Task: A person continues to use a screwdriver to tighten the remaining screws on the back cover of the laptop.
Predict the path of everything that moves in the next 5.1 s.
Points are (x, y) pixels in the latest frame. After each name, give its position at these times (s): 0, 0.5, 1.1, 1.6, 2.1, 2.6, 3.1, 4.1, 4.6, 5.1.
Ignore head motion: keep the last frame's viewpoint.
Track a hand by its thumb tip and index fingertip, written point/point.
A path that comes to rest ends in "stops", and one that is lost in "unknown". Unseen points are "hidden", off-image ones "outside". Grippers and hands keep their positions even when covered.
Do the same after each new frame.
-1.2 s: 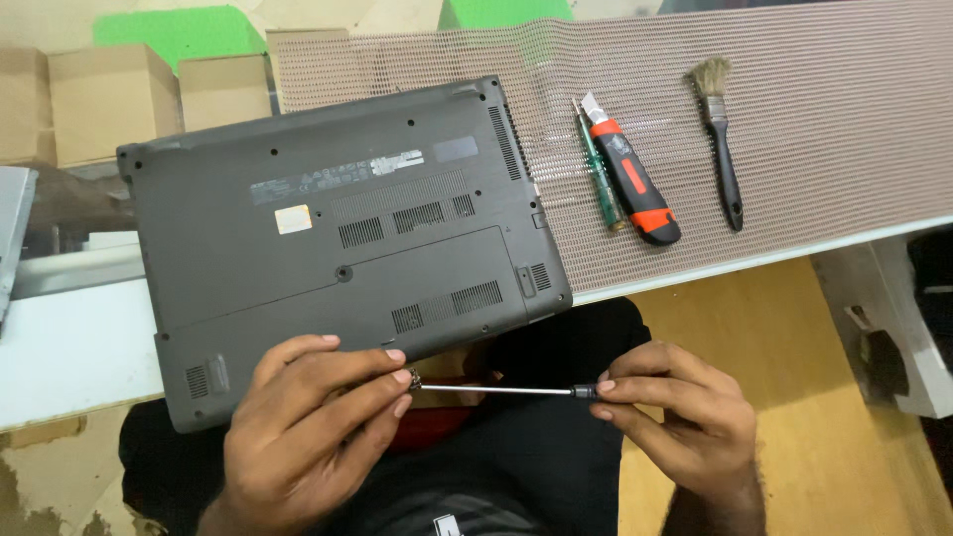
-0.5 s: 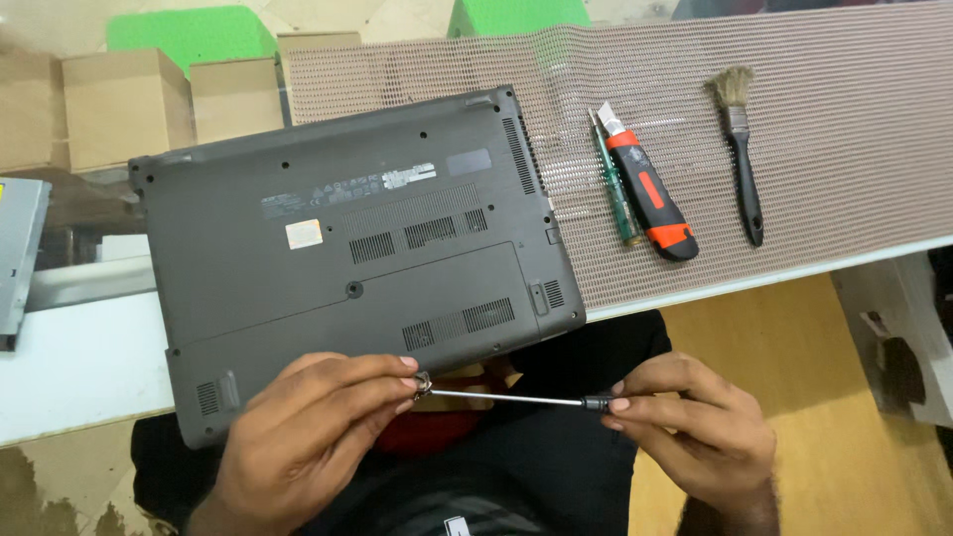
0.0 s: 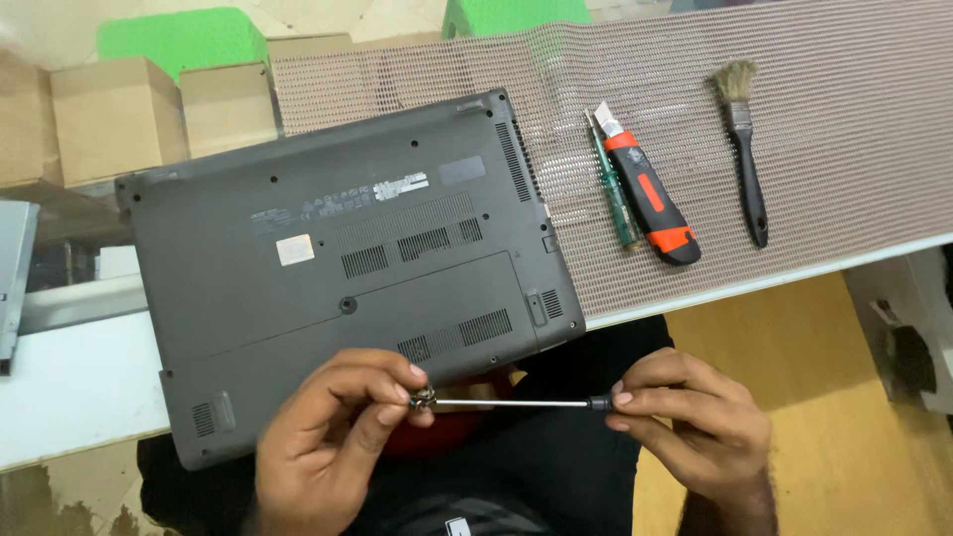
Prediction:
black screwdriver with blue cap and magnet on its shaft: (596, 404) (604, 395) (643, 395) (645, 389) (663, 391) (728, 391) (843, 284) (665, 145) (631, 182) (641, 140)
left hand: (392, 404)/(402, 403) (393, 395)/(405, 389) (417, 385)/(417, 373) (429, 381)/(419, 368) (462, 402)/(457, 389) (503, 390)/(502, 387) (563, 303)/(573, 272) (549, 219)/(561, 199) (551, 217)/(567, 193) (590, 211)/(583, 179)
right hand: (608, 421)/(619, 402) (613, 415)/(626, 396) (648, 416)/(664, 397) (648, 413)/(663, 392) (672, 416)/(676, 390) (780, 424)/(762, 389) outside/(915, 269) (689, 82)/(691, 54) (634, 147)/(665, 133) (602, 142)/(655, 110)

